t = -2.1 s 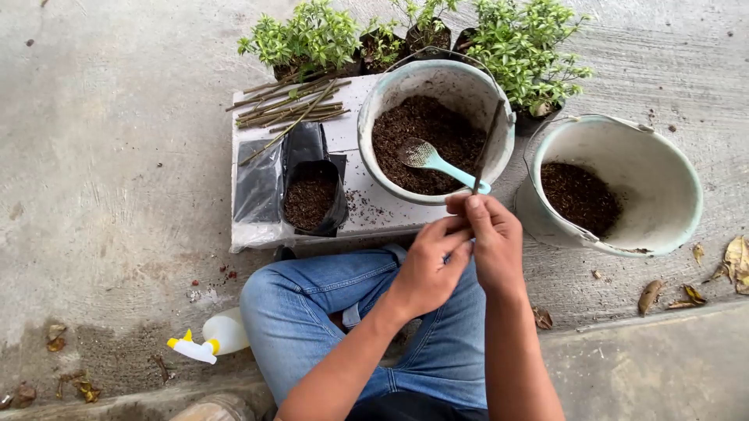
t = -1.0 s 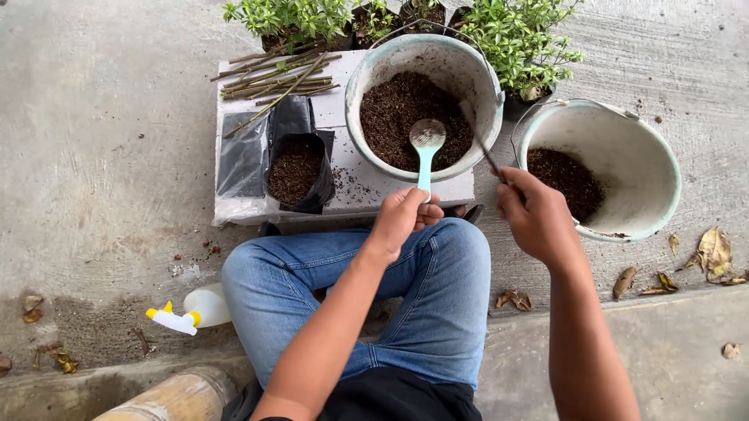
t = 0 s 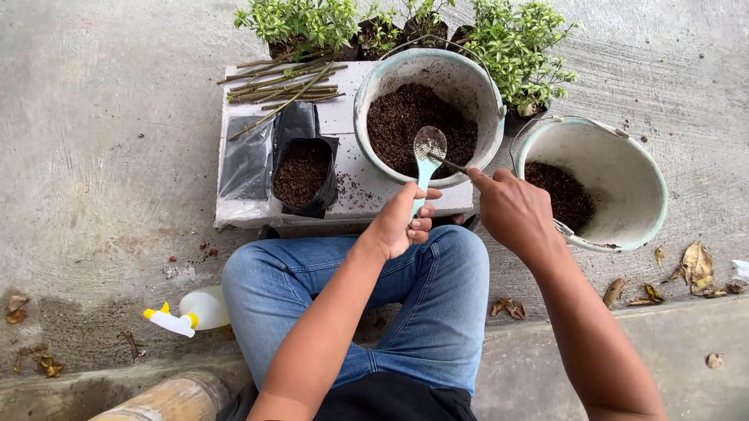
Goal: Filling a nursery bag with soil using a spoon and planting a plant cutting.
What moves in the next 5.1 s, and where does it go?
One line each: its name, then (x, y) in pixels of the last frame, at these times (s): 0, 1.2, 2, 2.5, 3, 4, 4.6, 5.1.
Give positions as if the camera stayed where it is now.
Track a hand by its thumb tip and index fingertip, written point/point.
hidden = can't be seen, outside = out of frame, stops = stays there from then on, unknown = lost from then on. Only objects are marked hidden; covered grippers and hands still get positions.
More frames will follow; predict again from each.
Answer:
light blue perforated plastic spoon: (426, 168) (411, 169) stops
dark woody stick cutting: (465, 171) (461, 170) (454, 149) (473, 152) (451, 144) (441, 153) (444, 174) (441, 169)
left hand: (424, 193)/(439, 190) (416, 192)/(427, 198) (417, 193)/(425, 196) (419, 194)/(427, 197) (420, 192)/(427, 197) (422, 195)/(426, 201) stops
right hand: (492, 186)/(472, 173) (490, 190)/(467, 176) (476, 168)/(459, 151) (499, 170)/(479, 155) (472, 160)/(455, 145) (464, 174)/(443, 152) (471, 197)/(454, 184) (461, 192)/(450, 178)

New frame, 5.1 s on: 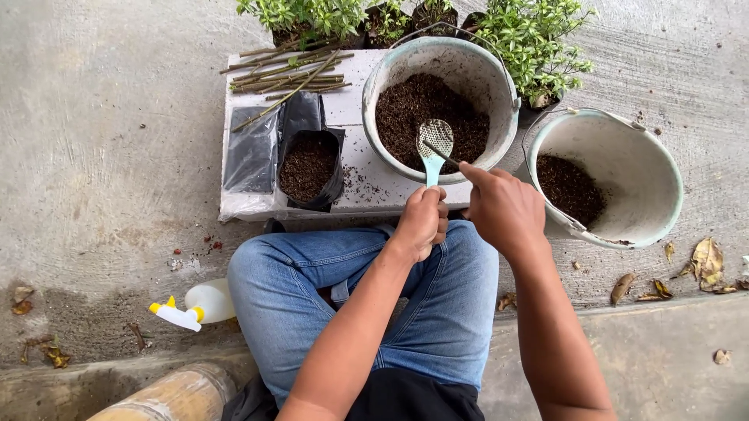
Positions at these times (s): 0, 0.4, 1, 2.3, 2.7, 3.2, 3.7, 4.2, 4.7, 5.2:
dark woody stick cutting: (456, 165) (452, 157) (462, 155) (473, 151) (473, 166) (470, 158) (505, 173) (470, 174) (487, 156) (467, 150)
left hand: (437, 190)/(437, 198) (435, 189)/(436, 199) (435, 189)/(439, 198) (435, 190)/(439, 196) (435, 188)/(440, 196) (438, 189)/(443, 196) (425, 197)/(422, 190) (427, 198)/(425, 201) stops
right hand: (478, 189)/(465, 174) (472, 175)/(456, 161) (485, 176)/(468, 160) (494, 170)/(477, 153) (495, 184)/(478, 168) (486, 182)/(475, 159) (522, 203)/(511, 174) (484, 208)/(474, 179) (502, 187)/(493, 162) (482, 180)/(470, 158)

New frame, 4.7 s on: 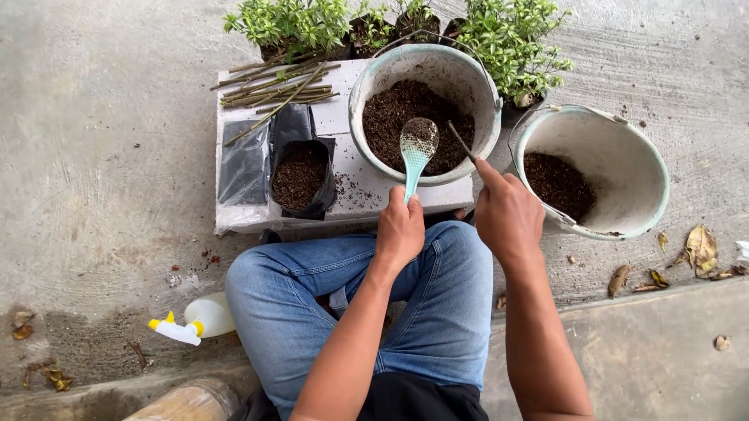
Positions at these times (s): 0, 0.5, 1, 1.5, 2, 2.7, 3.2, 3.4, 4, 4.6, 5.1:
light blue perforated plastic spoon: (415, 159) (415, 162) (418, 164) (417, 163) (419, 160) (420, 161) (421, 163) (422, 164) (424, 165) stops
dark woody stick cutting: (473, 157) (453, 152) (449, 152) (461, 166) (461, 160) (468, 140) (456, 134) (459, 147) (461, 139) (456, 135) (459, 141)
right hand: (489, 186)/(479, 163) (469, 180)/(457, 160) (472, 172)/(455, 156) (488, 187)/(472, 174) (492, 181)/(472, 164) (493, 162)/(475, 145) (480, 152)/(461, 138) (488, 167)/(468, 148) (488, 159)/(467, 141) (486, 156)/(462, 139) (478, 155)/(459, 144)

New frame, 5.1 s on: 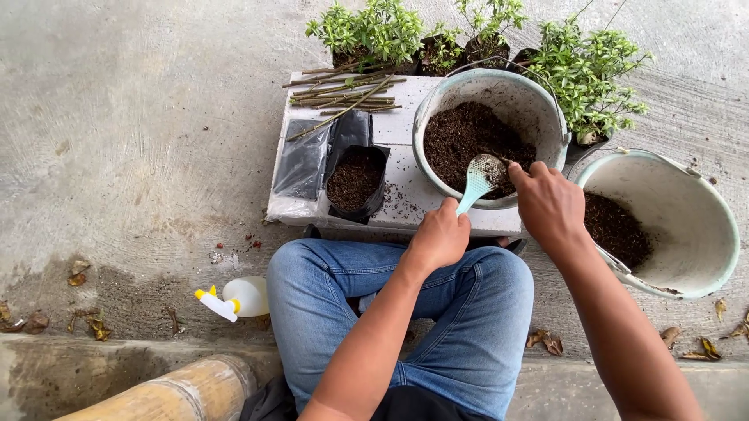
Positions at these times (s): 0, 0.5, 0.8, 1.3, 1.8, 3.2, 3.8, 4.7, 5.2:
dark woody stick cutting: (513, 165) (506, 175) (515, 163) (508, 170) (516, 181) (521, 174) (526, 175) (514, 199) (535, 182)
right hand: (530, 181)/(512, 167) (530, 191)/(509, 178) (536, 180)/(516, 166) (526, 187)/(514, 167) (540, 203)/(523, 182) (538, 195)/(522, 182) (547, 193)/(528, 180) (542, 221)/(522, 208) (562, 202)/(543, 189)

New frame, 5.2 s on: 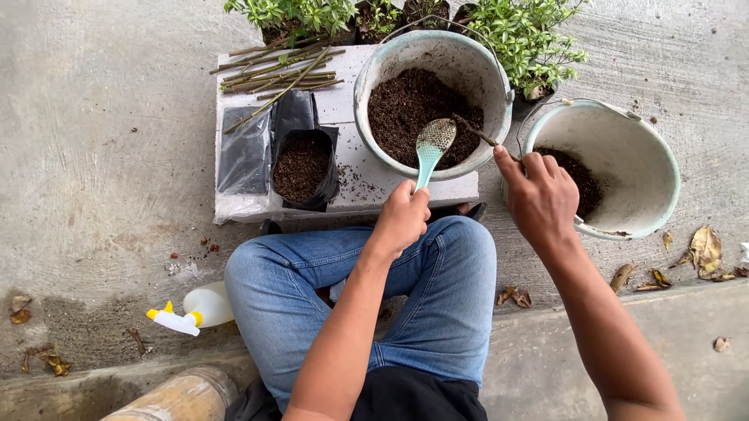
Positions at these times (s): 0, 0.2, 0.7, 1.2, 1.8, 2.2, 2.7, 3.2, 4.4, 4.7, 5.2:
light blue perforated plastic spoon: (429, 154) (436, 150) (439, 151) (431, 153) (431, 155) (428, 155) (436, 146) (425, 153) (425, 153) (422, 154) (450, 124)
dark woody stick cutting: (491, 143) (467, 157) (477, 140) (507, 131) (536, 141) (531, 135) (565, 173) (509, 170) (288, 67) stops
left hand: (424, 187)/(431, 199) (425, 191)/(423, 194) (425, 195)/(424, 196) (420, 195)/(417, 199) (416, 195)/(412, 201) (418, 196)/(414, 200) (415, 183)/(414, 180) (401, 193)/(385, 167) (283, 254)/(290, 246) (297, 255)/(306, 249) (333, 263)/(341, 255)
right hand: (519, 160)/(499, 149) (496, 177)/(473, 163) (506, 158)/(485, 147) (531, 151)/(514, 133) (565, 153)/(544, 139) (562, 147)/(540, 135) (592, 198)/(574, 178) (539, 208)/(523, 175) (394, 78)/(393, 66) (419, 148)/(437, 146) (469, 135)/(470, 118)

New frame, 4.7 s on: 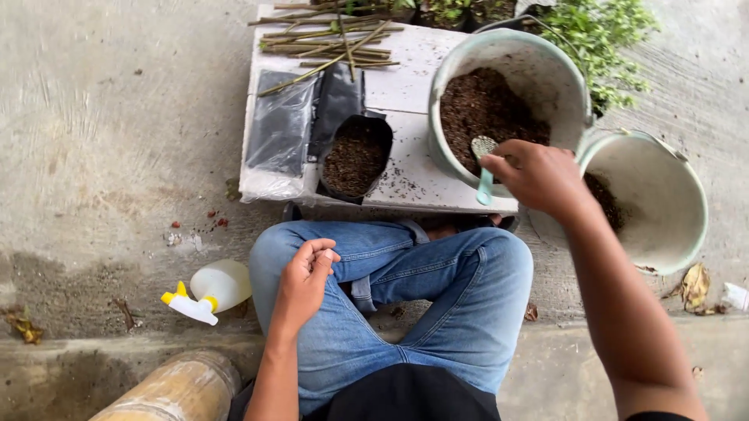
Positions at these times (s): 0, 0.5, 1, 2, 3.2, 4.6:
light blue perforated plastic spoon: (486, 166) (507, 136) (480, 99) (491, 120) (502, 132) (505, 132)
left hand: (328, 253)/(335, 246) (370, 267)/(376, 258) (461, 168)/(420, 126) (458, 151)/(420, 111) (460, 152)/(422, 112) (331, 163)/(309, 162)
right hand: (484, 160)/(495, 159) (524, 151)/(525, 133) (516, 109)/(497, 84) (522, 128)/(514, 124) (508, 145)/(499, 135) (523, 146)/(515, 121)

